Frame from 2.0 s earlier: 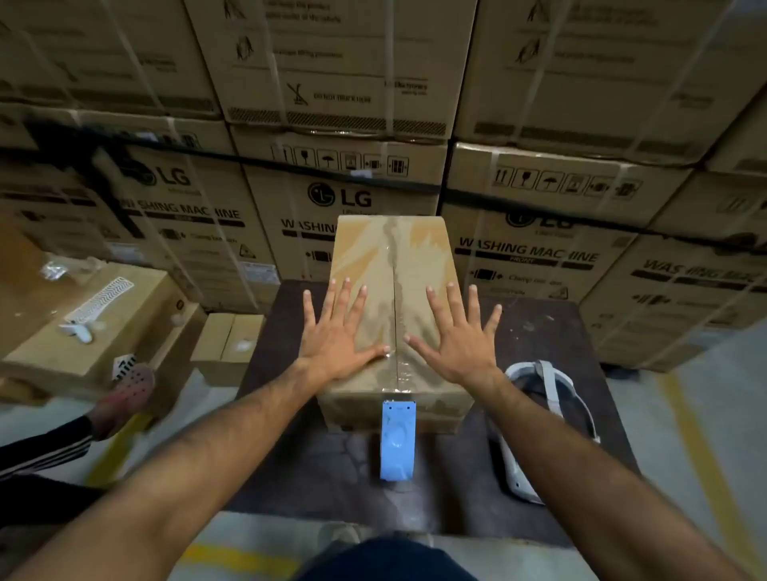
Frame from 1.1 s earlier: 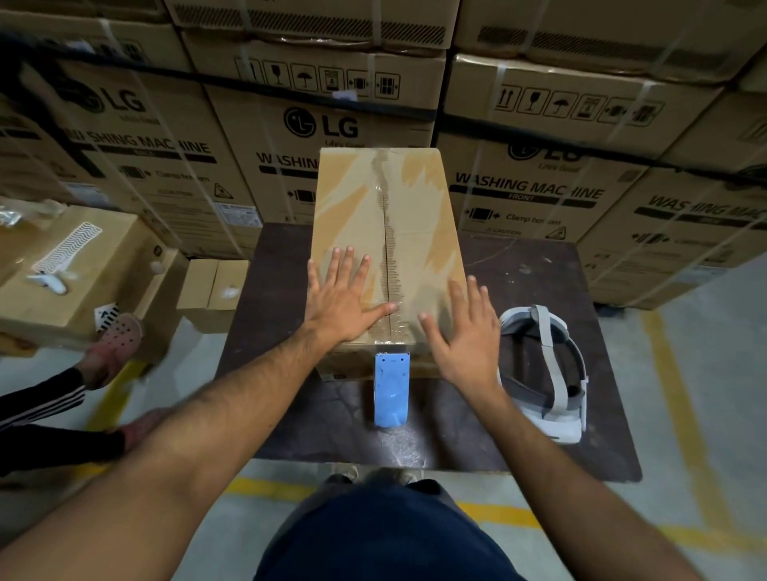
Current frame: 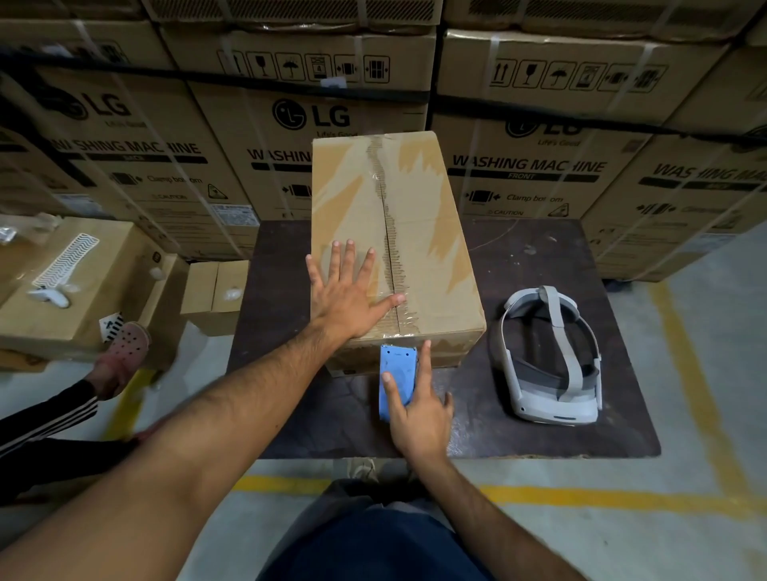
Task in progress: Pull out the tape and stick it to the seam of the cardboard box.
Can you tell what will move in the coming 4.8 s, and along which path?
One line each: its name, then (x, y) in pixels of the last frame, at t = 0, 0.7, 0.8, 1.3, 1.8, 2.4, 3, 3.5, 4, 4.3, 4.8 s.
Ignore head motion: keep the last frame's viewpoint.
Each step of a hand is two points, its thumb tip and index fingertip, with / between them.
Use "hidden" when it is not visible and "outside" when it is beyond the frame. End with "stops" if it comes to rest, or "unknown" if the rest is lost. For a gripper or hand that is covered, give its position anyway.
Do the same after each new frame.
blue tape cutter with clear tape roll: (398, 381) (401, 391) (401, 391) (401, 403) (402, 410) (404, 404) (417, 441) (406, 404) (406, 399) (408, 395) (425, 365)
right hand: (390, 371)/(433, 341) (397, 375)/(425, 345) (400, 376)/(426, 346) (401, 383)/(424, 355) (408, 396)/(427, 368) (403, 381)/(415, 364) (419, 411)/(424, 419) (415, 380)/(427, 362) (418, 377)/(431, 352) (417, 376)/(431, 345) (444, 344)/(459, 312)

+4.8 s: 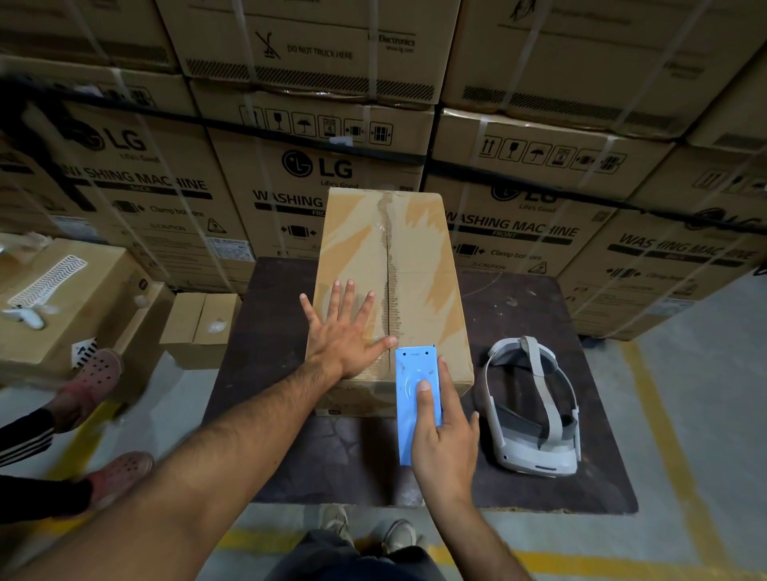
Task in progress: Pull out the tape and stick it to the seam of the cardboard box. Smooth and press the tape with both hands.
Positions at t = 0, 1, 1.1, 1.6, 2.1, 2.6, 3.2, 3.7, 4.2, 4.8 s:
blue tape cutter with clear tape roll: (416, 403) (414, 293) (411, 290) (390, 288) (387, 290) (390, 281) (412, 278) (412, 297) stops
left hand: (394, 333)/(369, 288) (399, 389)/(377, 317) (399, 390)/(374, 319) (377, 330)/(349, 278) (361, 298)/(380, 259) (378, 292)/(371, 243) (408, 314)/(400, 244) (409, 279)/(379, 233) (417, 270)/(406, 241) (413, 268)/(404, 241)
right hand: (436, 383)/(450, 353) (427, 274)/(442, 252) (425, 273)/(438, 250) (403, 269)/(407, 246) (398, 267)/(397, 254) (379, 283)/(391, 247) (390, 272)/(404, 250) (419, 260)/(406, 257) (412, 273)/(429, 238) (417, 275)/(411, 252)

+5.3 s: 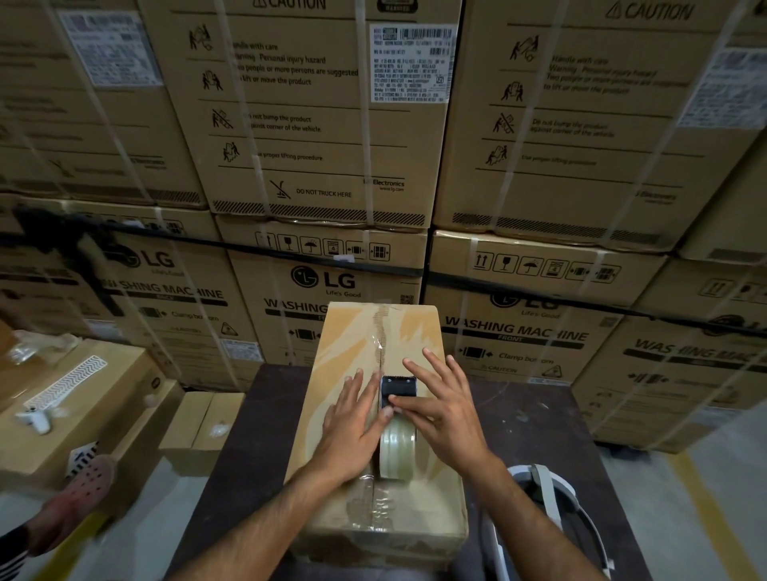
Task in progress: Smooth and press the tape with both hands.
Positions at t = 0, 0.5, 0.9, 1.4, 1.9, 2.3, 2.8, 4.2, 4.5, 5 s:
blue tape cutter with clear tape roll: (398, 429) (397, 427) (400, 424) (396, 425) (394, 429) (394, 428) (395, 429) (393, 431) (389, 424) (388, 417)
left hand: (392, 407)/(378, 367) (403, 436)/(384, 439) (413, 428)/(397, 464) (410, 442)/(399, 452) (397, 420)/(383, 460) (401, 433)/(393, 468) (404, 452)/(403, 459) (402, 448)/(400, 447) (400, 441)/(371, 440) (385, 356)/(389, 350)
right hand: (398, 405)/(391, 394) (398, 400)/(390, 391) (402, 387)/(395, 378) (400, 383)/(394, 376) (396, 377)/(395, 373) (396, 374)/(396, 371) (395, 369)/(395, 366) (390, 365)/(388, 359) (387, 360)/(384, 351) (391, 347)/(386, 339)

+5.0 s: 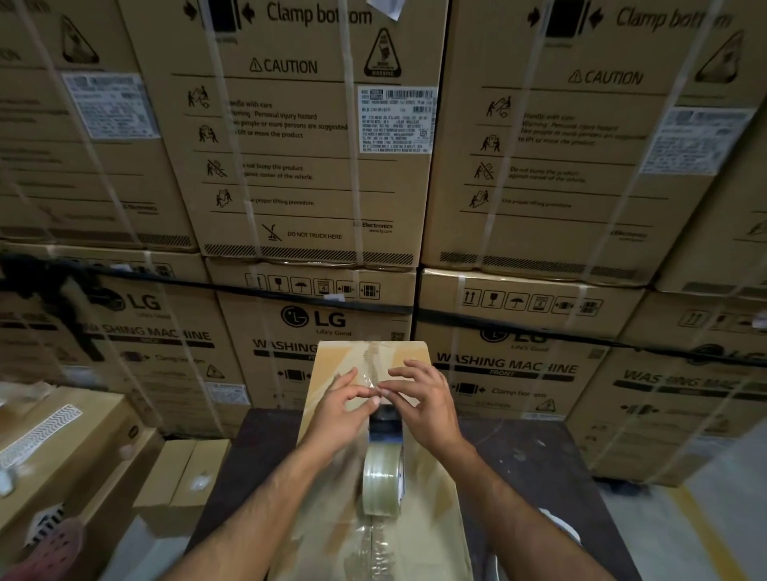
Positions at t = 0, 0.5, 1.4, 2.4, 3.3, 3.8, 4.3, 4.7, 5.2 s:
blue tape cutter with clear tape roll: (383, 465) (386, 441) stops
left hand: (379, 399)/(382, 393) (378, 386)/(381, 377) (385, 382)/(387, 386) (383, 386)/(385, 389) (384, 387)/(384, 390) (382, 387)/(383, 390) (386, 390)/(390, 389) (396, 391)/(396, 391) (389, 393)/(398, 395)
right hand: (384, 390)/(380, 381) (390, 383)/(388, 375) (391, 387)/(390, 381) (394, 381)/(386, 380) (393, 382)/(384, 378) (391, 388)/(387, 382) (395, 387)/(397, 375) (402, 387)/(406, 381) (396, 396)/(394, 388)

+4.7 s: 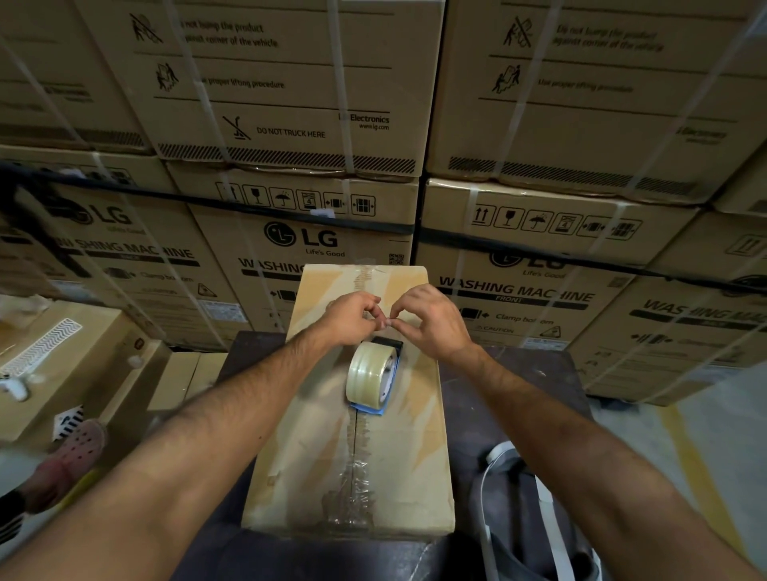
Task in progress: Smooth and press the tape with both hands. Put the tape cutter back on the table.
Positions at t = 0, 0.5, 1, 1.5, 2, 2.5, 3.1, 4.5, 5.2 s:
blue tape cutter with clear tape roll: (373, 375) (373, 375) (373, 374) (374, 372) (373, 373) (374, 374) (370, 369) (471, 408) (464, 438)
left hand: (386, 325)/(385, 327) (379, 327)/(388, 330) (379, 323)/(382, 325) (374, 323)/(383, 324) (379, 322)/(378, 325) (365, 322)/(378, 320) (337, 379)/(335, 343) (342, 415)/(333, 372) (341, 415)/(333, 374)
right hand: (392, 322)/(398, 315) (386, 331)/(384, 322) (382, 322)/(382, 310) (376, 321)/(376, 310) (379, 324)/(387, 326) (389, 324)/(387, 324) (339, 373)/(356, 325) (460, 417)/(466, 383) (449, 446)/(455, 424)

